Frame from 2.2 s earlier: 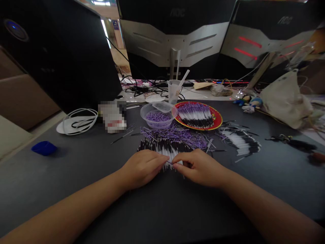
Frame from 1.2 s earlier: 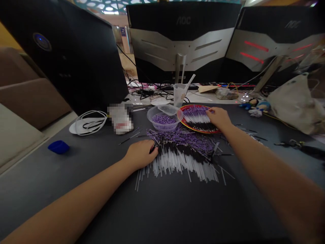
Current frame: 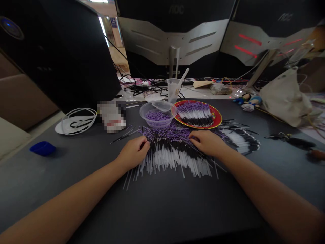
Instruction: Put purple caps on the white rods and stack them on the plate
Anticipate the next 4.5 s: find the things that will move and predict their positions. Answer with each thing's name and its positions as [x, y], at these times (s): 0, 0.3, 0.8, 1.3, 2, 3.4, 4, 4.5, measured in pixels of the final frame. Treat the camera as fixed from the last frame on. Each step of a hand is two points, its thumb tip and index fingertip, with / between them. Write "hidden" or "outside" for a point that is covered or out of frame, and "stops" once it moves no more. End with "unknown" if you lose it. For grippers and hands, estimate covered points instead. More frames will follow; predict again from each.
white rods with black tips: hidden [147, 141] [150, 142] [159, 145] [170, 146] [167, 156] [164, 154] [164, 155]
purple cap: hidden hidden [187, 137] [184, 138] [182, 140] [174, 155] hidden hidden
left hand: [149, 142]/[145, 148] [148, 141]/[145, 148] [149, 142]/[151, 146] [155, 157]/[164, 150] [157, 158]/[166, 149] [161, 160]/[165, 158] [161, 156]/[162, 154] [160, 157]/[161, 155]
right hand: [192, 140]/[188, 140] [192, 135]/[190, 136] [186, 137]/[189, 136] [185, 138]/[185, 135] [185, 138]/[183, 139] [176, 159]/[176, 162] [189, 142]/[187, 141] [199, 135]/[196, 131]

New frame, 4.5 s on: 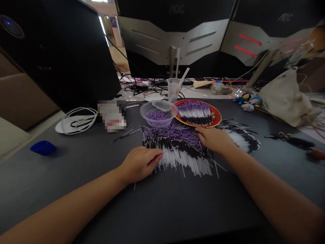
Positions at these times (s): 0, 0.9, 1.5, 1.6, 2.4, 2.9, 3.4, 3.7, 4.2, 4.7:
white rods with black tips: [165, 154] [166, 156] [166, 156] [165, 156] [166, 156] [166, 156] [165, 154] [166, 153] [169, 148] [168, 148]
purple cap: hidden [196, 129] [196, 129] [197, 130] [195, 131] [195, 131] [192, 133] [182, 139] [181, 139] [181, 142]
left hand: [160, 157]/[162, 154] [162, 159]/[163, 158] [161, 160]/[163, 158] [161, 160]/[163, 158] [162, 160]/[163, 158] [161, 160]/[163, 158] [161, 158]/[164, 156] [160, 160]/[166, 153] [159, 157]/[169, 148] [160, 157]/[167, 148]
right hand: [199, 134]/[196, 131] [197, 132]/[196, 132] [196, 132]/[197, 131] [196, 133]/[198, 131] [194, 133]/[197, 132] [194, 131]/[196, 131] [192, 131]/[195, 131] [184, 140]/[185, 137] [183, 141]/[186, 138] [186, 140]/[189, 138]

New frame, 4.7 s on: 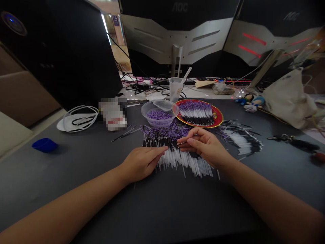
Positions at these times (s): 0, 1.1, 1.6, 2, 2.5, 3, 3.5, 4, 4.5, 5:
white rods with black tips: [169, 148] [168, 156] [168, 157] [185, 138] [199, 112] hidden hidden hidden hidden hidden
purple cap: [182, 142] [174, 157] hidden hidden hidden hidden hidden hidden hidden hidden
left hand: [160, 157]/[168, 148] [163, 160]/[168, 156] [161, 157]/[169, 150] [156, 148]/[156, 143] [156, 149]/[148, 152] [156, 149]/[149, 151] [156, 146]/[149, 151] [154, 144]/[149, 150] [157, 148]/[162, 144] [163, 156]/[170, 150]
right hand: [187, 140]/[190, 139] [176, 161]/[171, 158] [178, 165]/[177, 168] [185, 138]/[186, 143] [199, 108]/[200, 110] [193, 121]/[195, 126] [185, 139]/[185, 140] [187, 139]/[188, 141] [186, 138]/[179, 136] [182, 136]/[185, 135]

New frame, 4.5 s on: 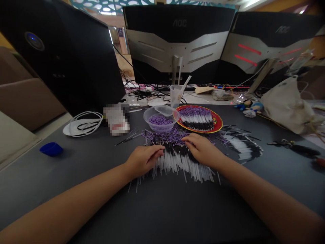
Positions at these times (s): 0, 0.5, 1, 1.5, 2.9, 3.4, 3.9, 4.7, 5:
white rods with black tips: [164, 149] [170, 149] [173, 149] [169, 157] [172, 160] [170, 164] [164, 149] [167, 152] [167, 150]
purple cap: [183, 140] [179, 142] [180, 144] [177, 153] hidden hidden hidden hidden hidden
purple cap: hidden hidden hidden hidden hidden hidden hidden [183, 136] [179, 143]
left hand: [159, 152]/[164, 148] [165, 160]/[172, 154] [166, 160]/[173, 149] [168, 163]/[166, 163] [164, 159]/[171, 156] [166, 163]/[174, 156] [162, 149]/[165, 144] [165, 153]/[168, 150] [166, 153]/[168, 149]
right hand: [187, 142]/[180, 141] [183, 141]/[186, 140] [185, 141]/[185, 141] [177, 155]/[180, 153] [188, 136]/[188, 135] [190, 136]/[188, 138] [191, 137]/[186, 136] [184, 138]/[183, 139] [182, 143]/[180, 144]

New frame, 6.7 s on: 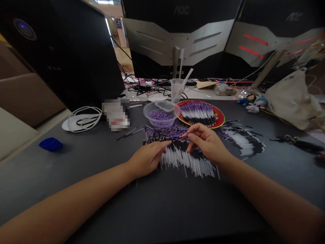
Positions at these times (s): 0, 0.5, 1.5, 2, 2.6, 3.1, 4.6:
white rods with black tips: [172, 143] [171, 144] [167, 147] [173, 145] [205, 112] hidden hidden
purple cap: [184, 136] [184, 137] [175, 154] hidden hidden hidden hidden
left hand: [162, 152]/[171, 143] [161, 153]/[171, 143] [160, 142]/[162, 139] [166, 150]/[166, 139] [162, 150]/[157, 151] [158, 145]/[149, 148] [155, 143]/[153, 146]
right hand: [188, 133]/[189, 133] [187, 136]/[187, 136] [177, 158]/[171, 152] [177, 149]/[178, 153] [204, 108]/[205, 109] [201, 115]/[201, 119] [195, 132]/[192, 133]

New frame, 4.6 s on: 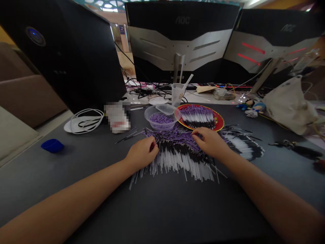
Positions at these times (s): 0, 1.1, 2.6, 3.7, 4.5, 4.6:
white rods with black tips: [154, 144] [169, 151] [172, 160] [171, 154] [167, 159] [167, 161]
purple cap: hidden [178, 149] [176, 159] hidden hidden hidden
purple cap: hidden hidden hidden [176, 140] [173, 152] [173, 153]
left hand: [156, 146]/[154, 149] [164, 155]/[167, 152] [168, 163]/[166, 162] [165, 156]/[171, 151] [167, 159]/[172, 151] [166, 159]/[173, 154]
right hand: [195, 136]/[192, 136] [180, 149]/[180, 148] [180, 161]/[176, 163] [179, 141]/[177, 140] [177, 154]/[173, 154] [176, 156]/[172, 155]

